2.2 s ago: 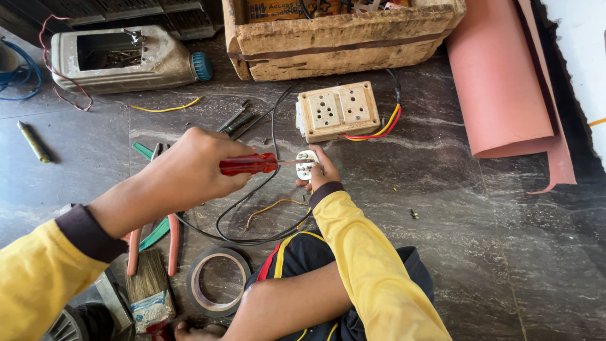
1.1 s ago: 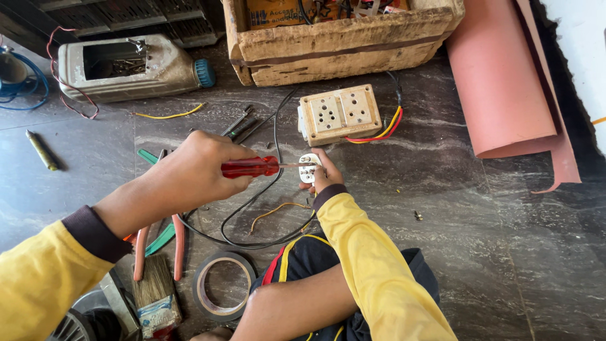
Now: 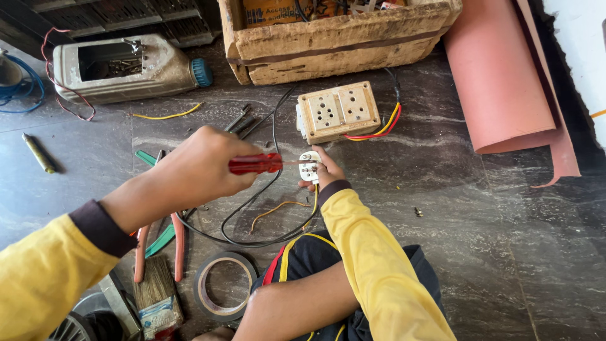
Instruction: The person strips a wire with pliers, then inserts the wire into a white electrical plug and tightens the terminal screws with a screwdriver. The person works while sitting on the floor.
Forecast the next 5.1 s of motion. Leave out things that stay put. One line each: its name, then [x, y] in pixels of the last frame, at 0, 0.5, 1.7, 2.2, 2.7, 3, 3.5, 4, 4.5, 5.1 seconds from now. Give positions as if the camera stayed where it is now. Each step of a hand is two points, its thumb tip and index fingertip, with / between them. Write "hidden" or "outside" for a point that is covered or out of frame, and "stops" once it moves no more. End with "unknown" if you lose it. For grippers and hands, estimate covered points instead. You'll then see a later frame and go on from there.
red-handled screwdriver: [263, 163] [295, 153] hidden [310, 146] [307, 126] [306, 119] [309, 117] [320, 119] [329, 120] [323, 118]
left hand: [248, 179]/[262, 157] [279, 164]/[284, 153] [289, 157]/[295, 151] [304, 161]/[309, 125] [313, 129]/[313, 96] [299, 112]/[312, 80] [304, 97]/[314, 75] [360, 91]/[353, 105] [356, 72]/[343, 101] [351, 59]/[339, 93]

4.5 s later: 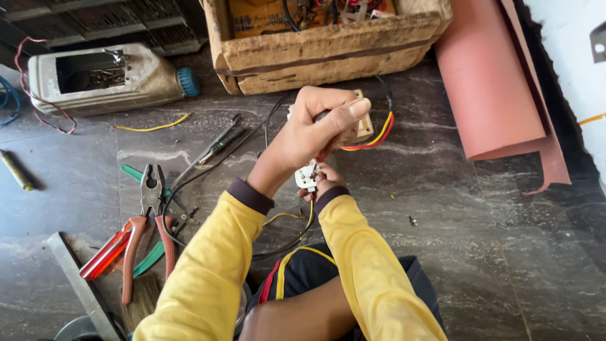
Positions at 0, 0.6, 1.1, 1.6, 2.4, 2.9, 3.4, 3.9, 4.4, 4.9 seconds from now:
red-handled screwdriver: [325, 147] [319, 145] hidden hidden [314, 111] [310, 109] [315, 130] [306, 134] [285, 136] [292, 151]
left hand: [352, 98]/[338, 127] [346, 85]/[334, 119] [324, 95]/[328, 102] [298, 79]/[309, 99] [346, 86]/[335, 111] [340, 79]/[332, 99] [346, 81]/[327, 109] [342, 76]/[325, 114] [286, 98]/[295, 111] [276, 95]/[287, 127]
right hand: [319, 172]/[309, 162] [318, 171]/[309, 159] [317, 167]/[309, 153] [316, 165]/[308, 152] [316, 168]/[308, 157] [315, 166]/[306, 156] [317, 166]/[307, 156] [315, 172]/[307, 154] [314, 163]/[309, 145] [316, 170]/[309, 152]

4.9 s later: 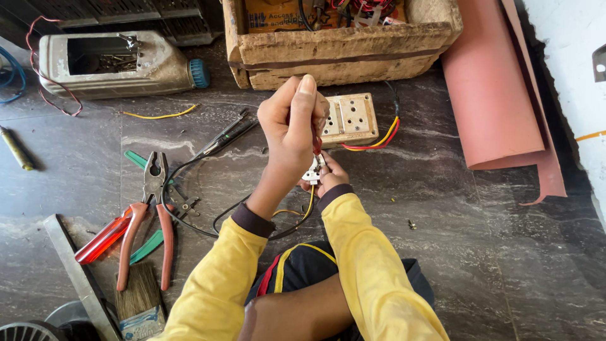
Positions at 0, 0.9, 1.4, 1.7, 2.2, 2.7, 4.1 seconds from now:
red-handled screwdriver: [315, 138] [289, 131] [315, 121] [332, 115] hidden hidden [266, 146]
left hand: [306, 82]/[312, 115] [236, 84]/[260, 102] [273, 86]/[291, 105] [362, 86]/[343, 113] [342, 93]/[340, 130] [319, 130]/[291, 161] [341, 172]/[356, 158]
right hand: [323, 168]/[317, 150] [324, 167]/[318, 151] [322, 164]/[317, 149] [323, 157]/[317, 144] [316, 164]/[312, 151] [315, 167]/[311, 151] [313, 158]/[310, 147]

